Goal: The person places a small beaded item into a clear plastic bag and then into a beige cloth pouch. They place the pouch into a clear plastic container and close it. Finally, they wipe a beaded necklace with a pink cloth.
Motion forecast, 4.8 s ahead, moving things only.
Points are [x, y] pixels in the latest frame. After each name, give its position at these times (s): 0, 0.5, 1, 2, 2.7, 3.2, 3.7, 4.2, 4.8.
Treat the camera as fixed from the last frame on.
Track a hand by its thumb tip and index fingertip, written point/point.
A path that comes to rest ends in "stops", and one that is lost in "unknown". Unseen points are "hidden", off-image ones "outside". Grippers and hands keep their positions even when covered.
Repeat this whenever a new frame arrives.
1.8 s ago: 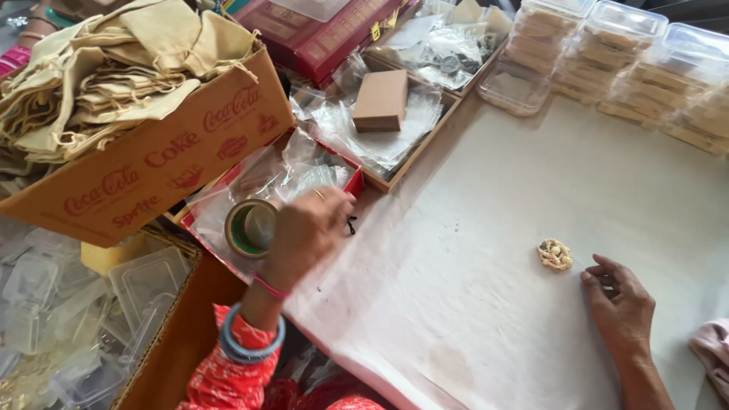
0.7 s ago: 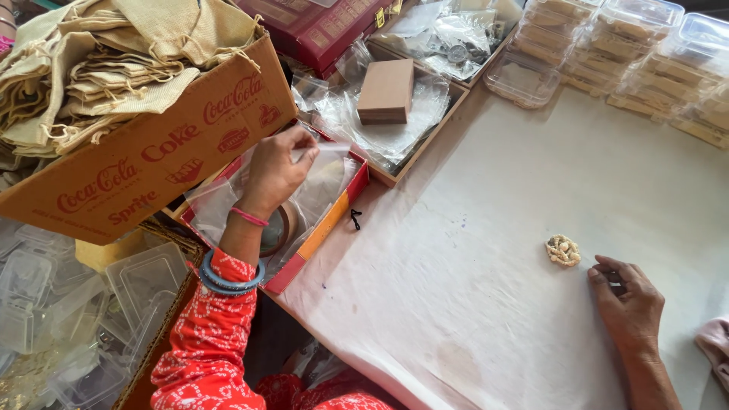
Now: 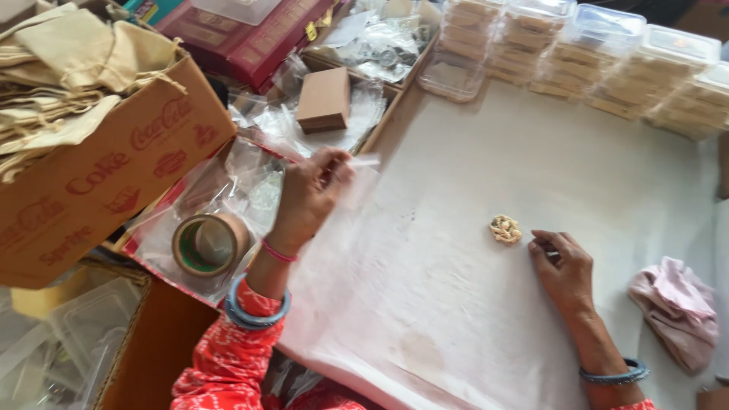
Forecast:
larger clear zip bag: [354, 181] [250, 198] [266, 203] [235, 211] [218, 166] [187, 115] [248, 174] [274, 203] [246, 194]
left hand: [353, 164]/[350, 159] [230, 184]/[229, 182] [246, 194]/[245, 192] [218, 187]/[216, 186] [164, 136]/[166, 141] [140, 136]/[140, 144] [270, 196]/[263, 192] [277, 229]/[264, 236] [169, 182]/[170, 181]
right hand: [534, 245]/[534, 232] [532, 240]/[532, 228] [534, 241]/[533, 227] [533, 241]/[533, 227] [532, 240]/[532, 226] [535, 243]/[536, 230] [536, 245]/[534, 232] [539, 239]/[539, 229] [544, 232]/[544, 223]

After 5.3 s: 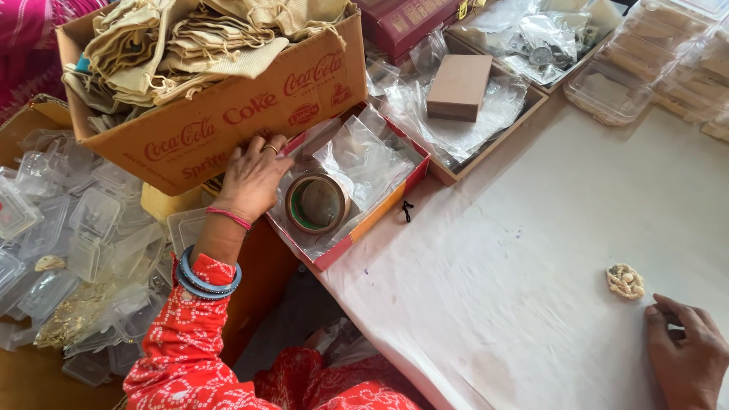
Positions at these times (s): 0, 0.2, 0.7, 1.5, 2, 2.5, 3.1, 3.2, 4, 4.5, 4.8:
small clear zip bag: hidden hidden [530, 202] [586, 272] [584, 261] [621, 290] [600, 291] [597, 285] [599, 280] [597, 267] [598, 267]
left hand: [268, 183]/[292, 166] [277, 163]/[283, 155] [506, 193]/[523, 194] [589, 246]/[596, 237] [583, 245]/[582, 242] [592, 316]/[644, 273] [600, 324]/[630, 272] [604, 319]/[625, 266] [608, 310]/[619, 260] [610, 296]/[613, 245] [608, 296]/[612, 245]
right hand: [655, 314]/[658, 304] [658, 314]/[662, 305] [645, 309]/[652, 298] [608, 294]/[598, 294] [595, 289]/[593, 281] [621, 295]/[611, 299] [639, 290]/[615, 295] [636, 290]/[613, 290] [627, 291]/[622, 286] [639, 284]/[655, 291] [624, 281]/[645, 288]

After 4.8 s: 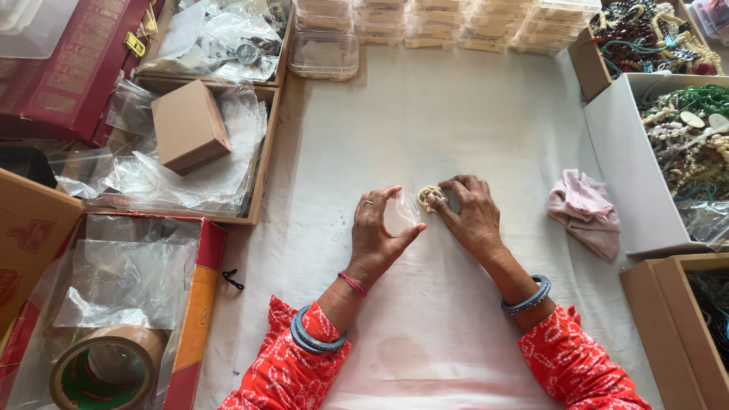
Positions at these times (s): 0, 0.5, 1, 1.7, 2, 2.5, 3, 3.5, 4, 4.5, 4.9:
small cream beaded item: [431, 198] [428, 202] [423, 213] [430, 203] [430, 215] [420, 216] [416, 219] [410, 225] [409, 227] [416, 223] [422, 210]
small clear zip bag: [403, 211] [403, 211] [401, 212] [405, 215] [410, 218] [410, 218] [411, 221] [410, 224] [409, 220] [417, 215] [423, 202]
left hand: [425, 226]/[398, 187] [425, 227]/[400, 188] [424, 225]/[399, 186] [426, 230]/[403, 190] [428, 238]/[412, 196] [428, 239]/[410, 189] [431, 240]/[413, 185] [434, 238]/[414, 185] [427, 231]/[407, 175] [410, 212]/[410, 208] [402, 203]/[406, 202]
right hand: [428, 198]/[443, 189] [425, 207]/[434, 188] [420, 220]/[422, 204] [425, 210]/[425, 198] [418, 222]/[418, 207] [425, 219]/[423, 202] [424, 217]/[430, 206] [422, 218]/[418, 210] [423, 222]/[415, 211] [427, 210]/[427, 206] [440, 199]/[441, 196]

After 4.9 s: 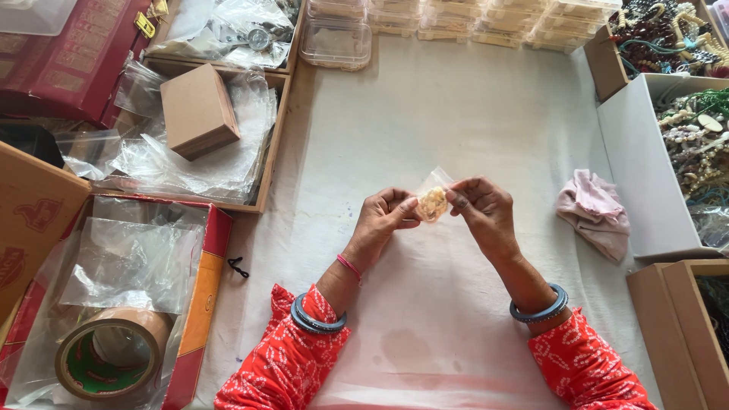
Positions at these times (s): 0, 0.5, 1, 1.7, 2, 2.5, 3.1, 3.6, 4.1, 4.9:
small cream beaded item: [432, 204] [439, 197] [429, 202] [418, 219] [416, 218] [410, 209] [403, 205] [411, 212] [415, 221] [441, 191]
small clear zip bag: [433, 196] [440, 190] [433, 195] [420, 212] [418, 212] [410, 202] [402, 197] [412, 208] [414, 218] [445, 187]
left hand: [411, 196]/[416, 196] [413, 194]/[416, 193] [412, 196]/[412, 190] [420, 203]/[421, 201] [415, 201]/[419, 203] [400, 189]/[410, 195] [388, 184]/[397, 187] [402, 192]/[410, 197] [414, 201]/[420, 201] [393, 187]/[398, 174]
right hand: [450, 193]/[451, 191] [464, 186]/[470, 173] [451, 196]/[458, 172] [429, 210]/[433, 186] [430, 211]/[433, 183] [425, 214]/[423, 209] [418, 220]/[415, 222] [438, 200]/[434, 188] [432, 203]/[429, 206] [466, 183]/[464, 180]

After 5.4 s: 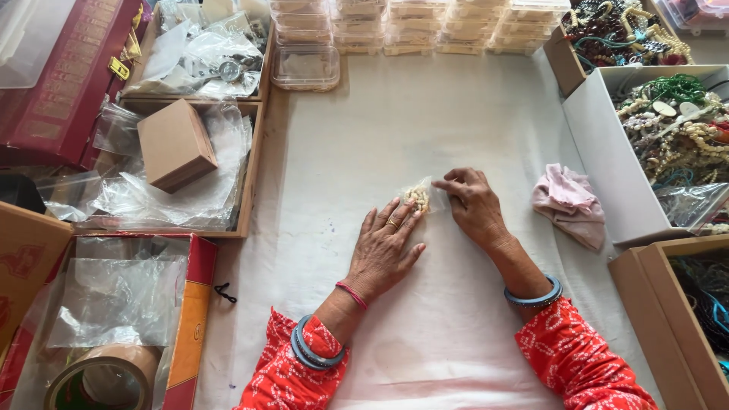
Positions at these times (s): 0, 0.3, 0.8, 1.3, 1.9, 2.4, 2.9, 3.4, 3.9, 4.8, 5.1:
left hand: [422, 246]/[420, 208] [417, 244]/[418, 207] [415, 241]/[416, 208] [404, 227]/[397, 198] [401, 186]/[395, 187] [415, 189]/[415, 163] [413, 220]/[403, 190] [181, 342]/[159, 333] outside outside outside
right hand: [451, 190]/[436, 183] [452, 198]/[438, 193] [443, 204]/[441, 185] [441, 210]/[442, 188] [440, 210]/[439, 190] [443, 210]/[438, 190] [449, 200]/[448, 192] [443, 206]/[440, 194] stops

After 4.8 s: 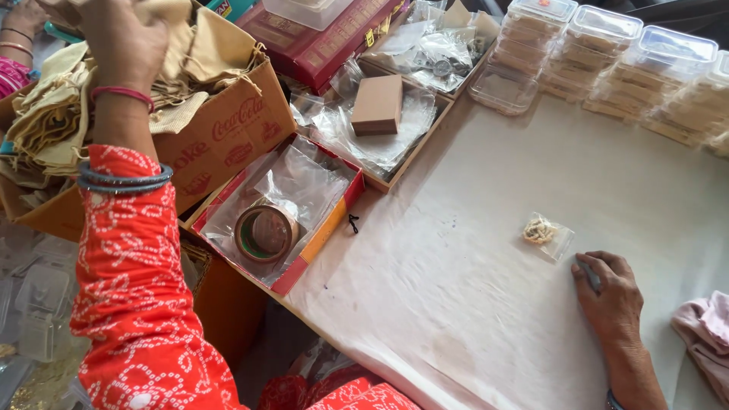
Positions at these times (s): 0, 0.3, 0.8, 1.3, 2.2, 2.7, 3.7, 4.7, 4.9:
small cream beaded item: [539, 231] [539, 231] [539, 231] [539, 231] [539, 231] [539, 231] hidden [564, 236] [570, 236]
small clear zip bag: [547, 236] [547, 236] [547, 236] [547, 236] [547, 236] [547, 236] [547, 236] [570, 237] [578, 237]
beige cloth drawstring pouch: [169, 25] [226, 1] [547, 223] [545, 244] [544, 240] [552, 234] [552, 248] [535, 230] [535, 230]
left hand: [164, 22]/outside [296, 54]/[288, 36] [538, 211]/[537, 210] [537, 229]/[539, 226] [564, 264]/[547, 245] [535, 241]/[534, 238] [539, 287]/[576, 222] [549, 255]/[539, 204] [550, 255]/[539, 204]
right hand: [576, 267]/[579, 257] [575, 262]/[579, 252] [577, 265]/[569, 253] [559, 266]/[556, 256] [557, 262]/[564, 247] [563, 254]/[578, 257] [557, 267]/[557, 248] [571, 250]/[585, 237] [588, 245]/[598, 237]

